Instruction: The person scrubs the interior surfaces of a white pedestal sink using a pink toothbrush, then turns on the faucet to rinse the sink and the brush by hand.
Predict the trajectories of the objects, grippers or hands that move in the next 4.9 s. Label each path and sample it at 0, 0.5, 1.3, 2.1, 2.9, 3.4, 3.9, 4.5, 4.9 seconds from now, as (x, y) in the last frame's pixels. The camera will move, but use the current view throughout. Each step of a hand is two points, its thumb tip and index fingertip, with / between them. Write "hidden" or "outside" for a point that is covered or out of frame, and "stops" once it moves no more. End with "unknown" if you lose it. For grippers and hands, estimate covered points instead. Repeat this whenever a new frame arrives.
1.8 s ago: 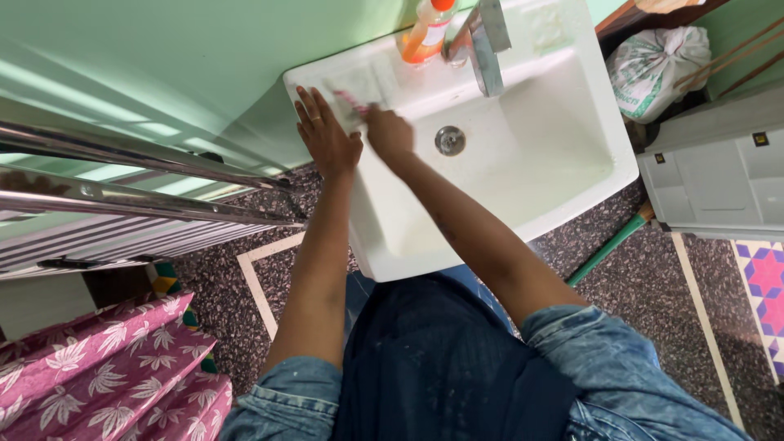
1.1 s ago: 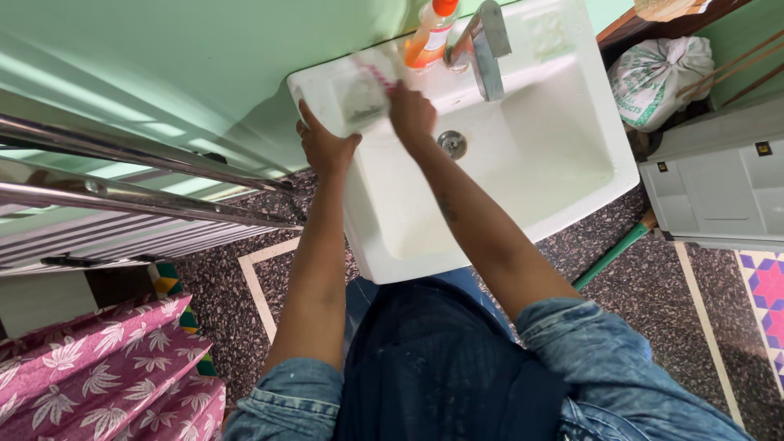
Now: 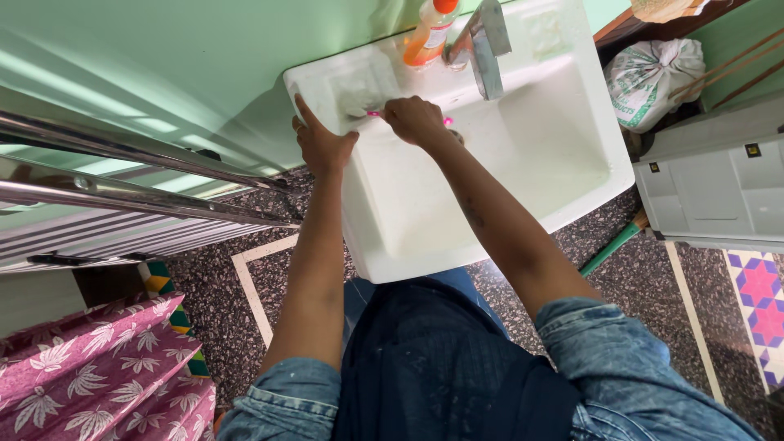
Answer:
pink toothbrush: (399, 116) (394, 114) (408, 110) (468, 117) (453, 131) (486, 102) (484, 77) (517, 86) (494, 113)
left hand: (356, 134)/(293, 96) (357, 136)/(292, 97) (355, 136)/(291, 97) (359, 131)/(302, 82) (375, 135)/(375, 95) (411, 133)/(400, 81) (400, 153)/(400, 85) (405, 159)/(402, 89) (402, 154)/(396, 93)
right hand: (390, 114)/(393, 120) (377, 116)/(386, 121) (392, 110)/(399, 112) (448, 113)/(453, 127) (439, 112)/(437, 117) (479, 104)/(478, 116) (485, 75)/(479, 86) (513, 76)/(519, 88) (497, 96)/(496, 118)

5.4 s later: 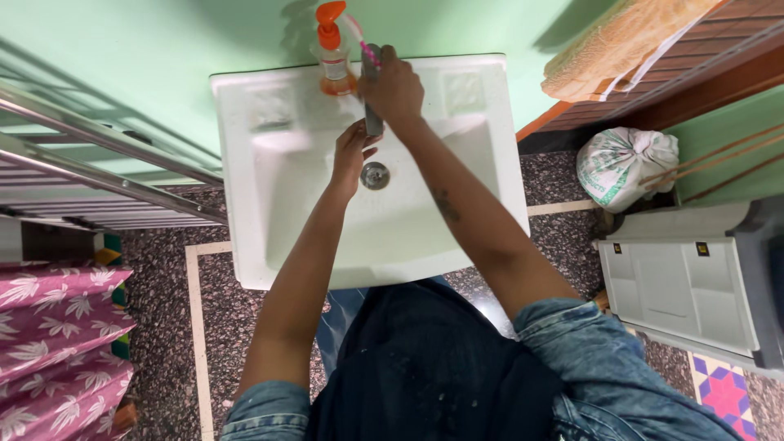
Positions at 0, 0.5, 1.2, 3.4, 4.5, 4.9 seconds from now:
pink toothbrush: (372, 58) (420, 63) (355, 207) (267, 176) (362, 210) (362, 206)
left hand: (364, 130)/(372, 120) (360, 142)/(371, 134) (366, 180)/(371, 156) (266, 182)/(267, 181) (387, 162)/(392, 168) (382, 167)/(390, 168)
right hand: (366, 73)/(382, 48) (403, 71)/(400, 44) (375, 150)/(364, 154) (358, 206)/(354, 208) (388, 139)/(379, 139) (391, 137)/(381, 133)

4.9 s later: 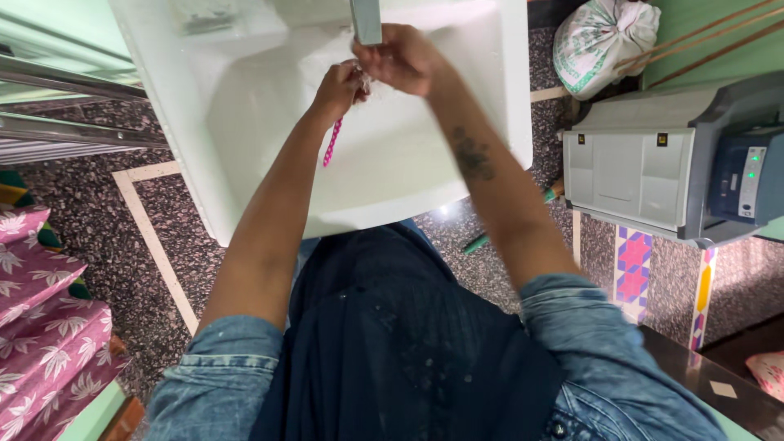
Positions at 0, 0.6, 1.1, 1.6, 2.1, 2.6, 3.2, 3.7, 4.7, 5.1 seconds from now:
pink toothbrush: (338, 126) (357, 98) (308, 106) (289, 93) (325, 108) (362, 114) (353, 106) (346, 108) (331, 104) (349, 99)
left hand: (359, 75)/(367, 75) (363, 69)/(368, 56) (311, 82)/(311, 68) (282, 63)/(281, 63) (315, 78)/(327, 63) (357, 79)/(362, 81) (347, 67)/(355, 65) (338, 68)/(343, 70) (315, 72)/(328, 67) (342, 67)/(354, 57)
right hand: (376, 38)/(362, 33) (383, 49)/(370, 55) (378, 44)/(372, 49) (418, 204)/(414, 179) (360, 43)/(351, 45) (362, 41)/(359, 51) (381, 59)/(369, 57) (356, 32)/(356, 44) (343, 14)/(338, 10) (456, 85)/(456, 89)

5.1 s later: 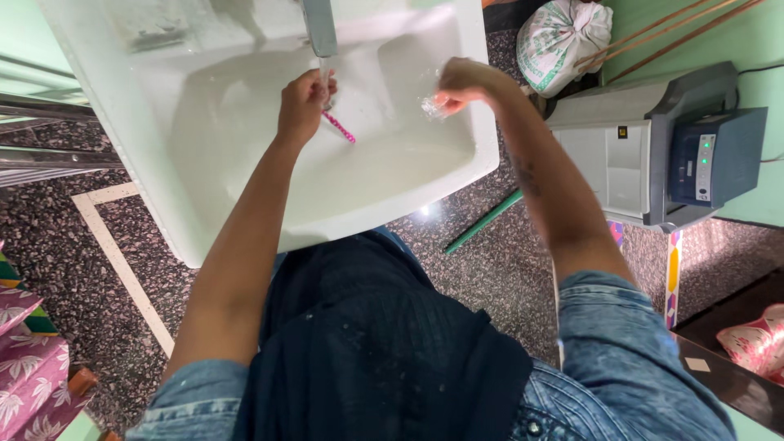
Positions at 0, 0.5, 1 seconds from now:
pink toothbrush: (330, 118) (309, 118) (314, 114)
left hand: (321, 87)/(331, 77) (297, 87)/(305, 75) (298, 89)/(312, 76)
right hand: (435, 99)/(435, 103) (312, 61)/(300, 62) (434, 89)/(440, 95)

